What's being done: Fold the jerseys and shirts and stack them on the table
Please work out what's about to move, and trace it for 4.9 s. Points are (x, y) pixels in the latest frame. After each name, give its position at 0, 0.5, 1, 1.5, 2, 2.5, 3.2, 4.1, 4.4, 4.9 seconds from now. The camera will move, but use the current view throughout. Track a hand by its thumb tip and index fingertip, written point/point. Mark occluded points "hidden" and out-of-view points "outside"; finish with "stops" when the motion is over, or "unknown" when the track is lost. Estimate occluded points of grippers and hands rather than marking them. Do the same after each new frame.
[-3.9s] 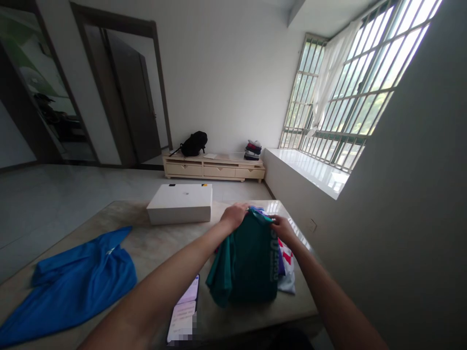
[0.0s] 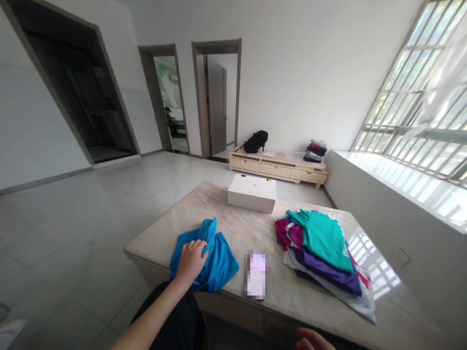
blue T-shirt with white logo: (206, 259) (254, 329) (278, 343) (280, 314) (287, 338) outside outside (286, 334) (284, 341) outside
left hand: (207, 252)/(207, 250) outside (253, 314)/(248, 320) (220, 270)/(221, 268) (233, 333)/(237, 334) (227, 317)/(234, 325) (236, 316)/(232, 336) (265, 306)/(261, 322) (285, 332)/(282, 344) (278, 337)/(276, 344)

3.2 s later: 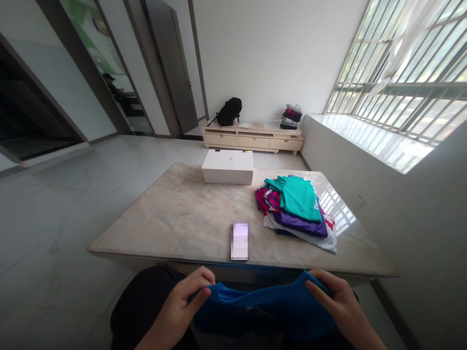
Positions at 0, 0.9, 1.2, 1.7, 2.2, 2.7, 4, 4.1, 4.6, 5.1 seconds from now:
blue T-shirt with white logo: (259, 309) (259, 292) (256, 299) (252, 309) (254, 293) (314, 112) (298, 195) (295, 194) (294, 199) (297, 203)
left hand: (211, 288)/(211, 304) (240, 272)/(239, 284) (260, 289)/(258, 297) (253, 295)/(253, 300) (235, 241)/(238, 241) outside (309, 198)/(309, 194) (293, 210)/(294, 204) (276, 216)/(276, 211) (217, 237)/(220, 236)
right hand: (305, 284)/(303, 287) (283, 284)/(281, 289) (258, 295)/(261, 297) (271, 297)/(273, 268) (275, 267)/(270, 269) outside (319, 188)/(322, 182) (311, 208)/(312, 200) (311, 227)/(305, 219) (258, 240)/(253, 231)

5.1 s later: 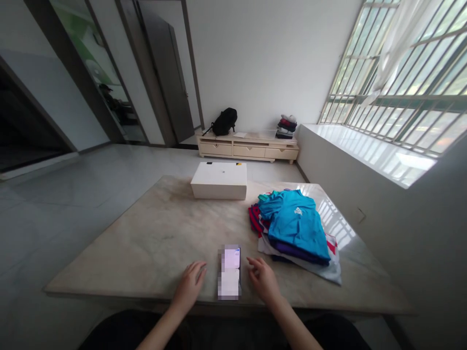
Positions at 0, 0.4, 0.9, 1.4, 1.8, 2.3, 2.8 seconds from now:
right hand: (251, 270)/(246, 258) (240, 260)/(235, 254) (239, 261)/(235, 256) stops

